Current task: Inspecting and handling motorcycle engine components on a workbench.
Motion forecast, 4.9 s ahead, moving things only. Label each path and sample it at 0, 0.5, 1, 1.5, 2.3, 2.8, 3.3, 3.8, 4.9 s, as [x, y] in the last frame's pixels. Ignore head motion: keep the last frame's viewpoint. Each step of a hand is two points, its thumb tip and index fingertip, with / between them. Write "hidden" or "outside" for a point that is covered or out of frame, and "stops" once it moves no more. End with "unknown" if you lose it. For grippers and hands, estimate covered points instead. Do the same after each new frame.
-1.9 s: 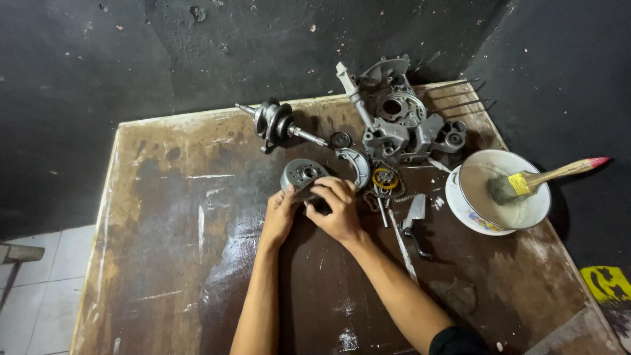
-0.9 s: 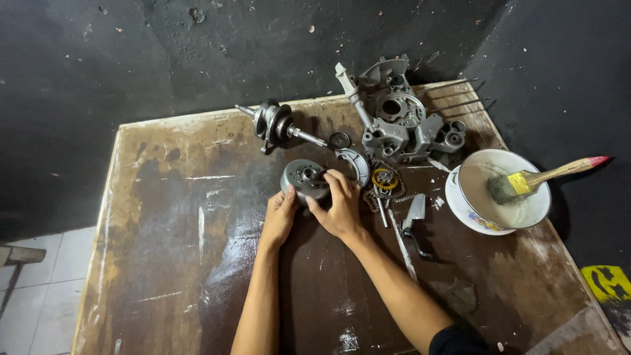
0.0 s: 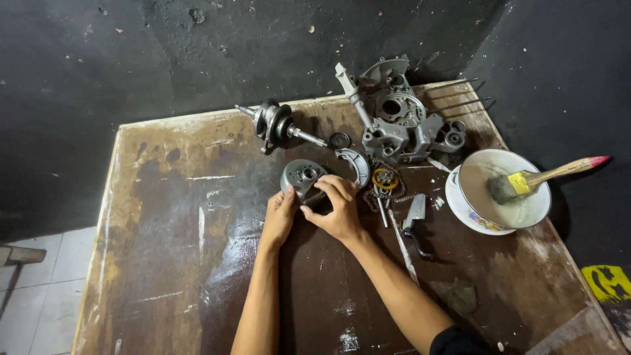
dark folded sandpaper piece: [312, 191] [323, 185] [313, 194] [321, 181] [310, 191] [321, 182] [315, 185] stops
left hand: [289, 188]/[305, 194] [298, 190]/[311, 192] [310, 200]/[315, 196] stops
right hand: [305, 210]/[316, 186] [308, 202]/[325, 177] [317, 204]/[319, 188] [320, 193]/[327, 174] [315, 203]/[318, 186] [319, 192]/[327, 175] [318, 199]/[321, 183] stops

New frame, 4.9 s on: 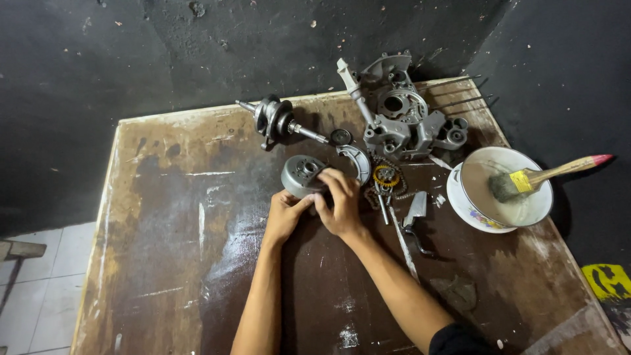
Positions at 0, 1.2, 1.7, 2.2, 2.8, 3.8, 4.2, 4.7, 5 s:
dark folded sandpaper piece: [314, 180] [316, 177] [313, 181] [323, 177] [319, 178] [306, 192] [309, 187] [322, 175] [315, 179]
left hand: [311, 197]/[315, 191] [311, 196]/[313, 191] [311, 196]/[314, 191] [313, 199]/[315, 194] [311, 201]/[312, 195] [292, 189]/[302, 205] [293, 187]/[304, 204] stops
right hand: [316, 195]/[321, 177] [319, 191]/[323, 174] [317, 194]/[319, 180] [313, 194]/[326, 172] [314, 197]/[323, 174] [308, 207]/[313, 186] [319, 190]/[317, 180] [319, 188]/[327, 170] [317, 194]/[320, 175]

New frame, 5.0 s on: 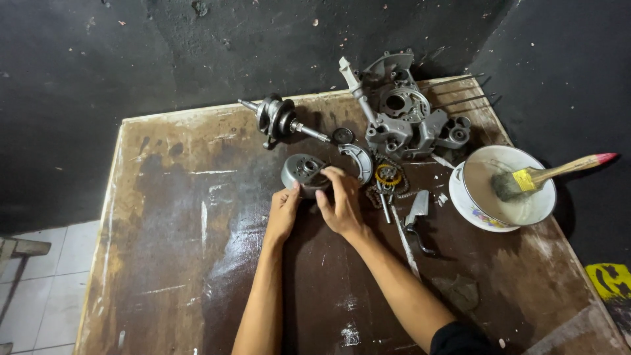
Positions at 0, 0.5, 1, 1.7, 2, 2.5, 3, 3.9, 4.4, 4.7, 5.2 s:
dark folded sandpaper piece: [317, 178] [321, 174] [313, 183] [322, 174] [321, 173] [318, 177] [304, 192] [311, 183] [319, 176] [309, 184] [321, 177]
left hand: [295, 184]/[308, 200] [294, 183]/[310, 198] [293, 184]/[305, 203] [294, 184]/[308, 201] [295, 184]/[303, 204] [295, 184]/[308, 200] [293, 185]/[304, 203] [285, 184]/[294, 205] [286, 184]/[295, 203] [287, 186]/[302, 200] [292, 187]/[301, 205]
right hand: [318, 193]/[322, 174] [319, 187]/[325, 173] [316, 197]/[318, 182] [320, 188]/[327, 172] [317, 188]/[326, 170] [314, 197]/[323, 174] [312, 208]/[310, 191] [306, 204]/[315, 179] [305, 201]/[324, 169] [305, 205]/[314, 179] [311, 205]/[326, 173]

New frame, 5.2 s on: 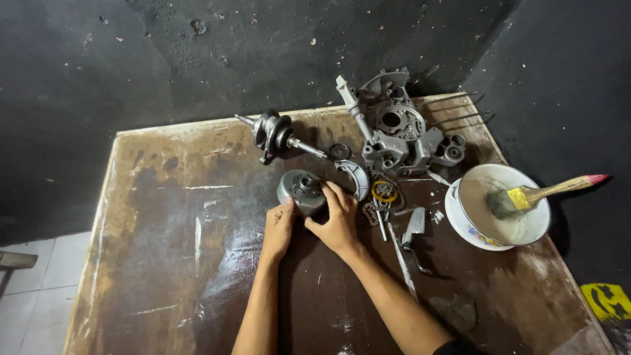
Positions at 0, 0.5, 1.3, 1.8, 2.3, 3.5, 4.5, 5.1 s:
dark folded sandpaper piece: [319, 190] [308, 201] [310, 202] [320, 193] [318, 193] [308, 200] [312, 197] [310, 201]
left hand: [290, 200]/[299, 218] [290, 201]/[302, 217] [288, 201]/[294, 200] [300, 206]/[298, 198] [293, 201]/[297, 194] [288, 199]/[299, 199] [290, 199]/[299, 199] [306, 211]/[298, 199]
right hand: [309, 219]/[324, 187] [307, 220]/[314, 201] [307, 218]/[315, 199] [316, 205]/[323, 188] [313, 209]/[321, 188] [310, 217]/[312, 201] [315, 209]/[317, 195] [316, 213]/[316, 199]

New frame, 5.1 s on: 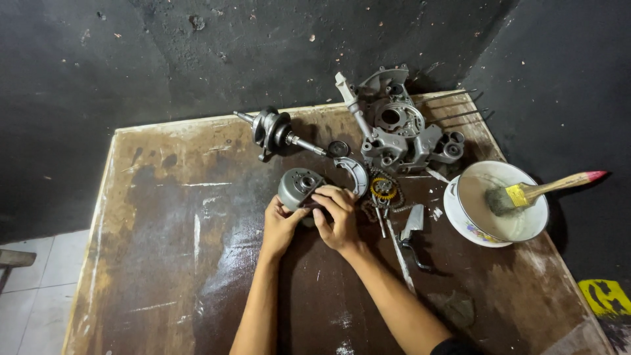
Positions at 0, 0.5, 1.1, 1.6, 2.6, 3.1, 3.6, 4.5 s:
dark folded sandpaper piece: [310, 198] [321, 188] [320, 191] [316, 193] [472, 191] [463, 201] [454, 178] [311, 201]
left hand: [305, 208]/[297, 196] [288, 197]/[296, 198] [303, 205]/[300, 191] [302, 204]/[301, 192] [295, 202]/[295, 195] [298, 208]/[296, 199] [290, 208]/[295, 205] [289, 211]/[292, 205]
right hand: [315, 210]/[315, 195] [317, 199]/[321, 185] [321, 201]/[323, 188] [317, 206]/[318, 193] [477, 198]/[488, 183] [476, 210]/[473, 197] [446, 188]/[452, 180] [303, 223]/[316, 196]

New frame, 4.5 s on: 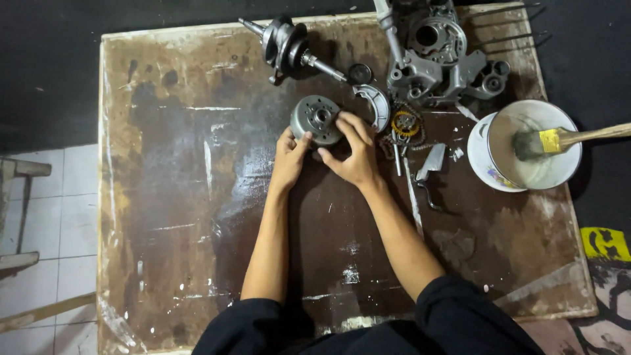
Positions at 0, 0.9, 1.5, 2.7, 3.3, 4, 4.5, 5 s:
left hand: [309, 133]/[311, 126] [317, 134]/[311, 109] [314, 131]/[315, 118] [317, 134]/[318, 124] stops
right hand: [324, 148]/[341, 118] [326, 141]/[344, 114] [325, 145]/[346, 115] [329, 148]/[345, 119] [328, 148]/[345, 120] [330, 149]/[337, 130] [326, 152]/[337, 130] [330, 149]/[347, 119]

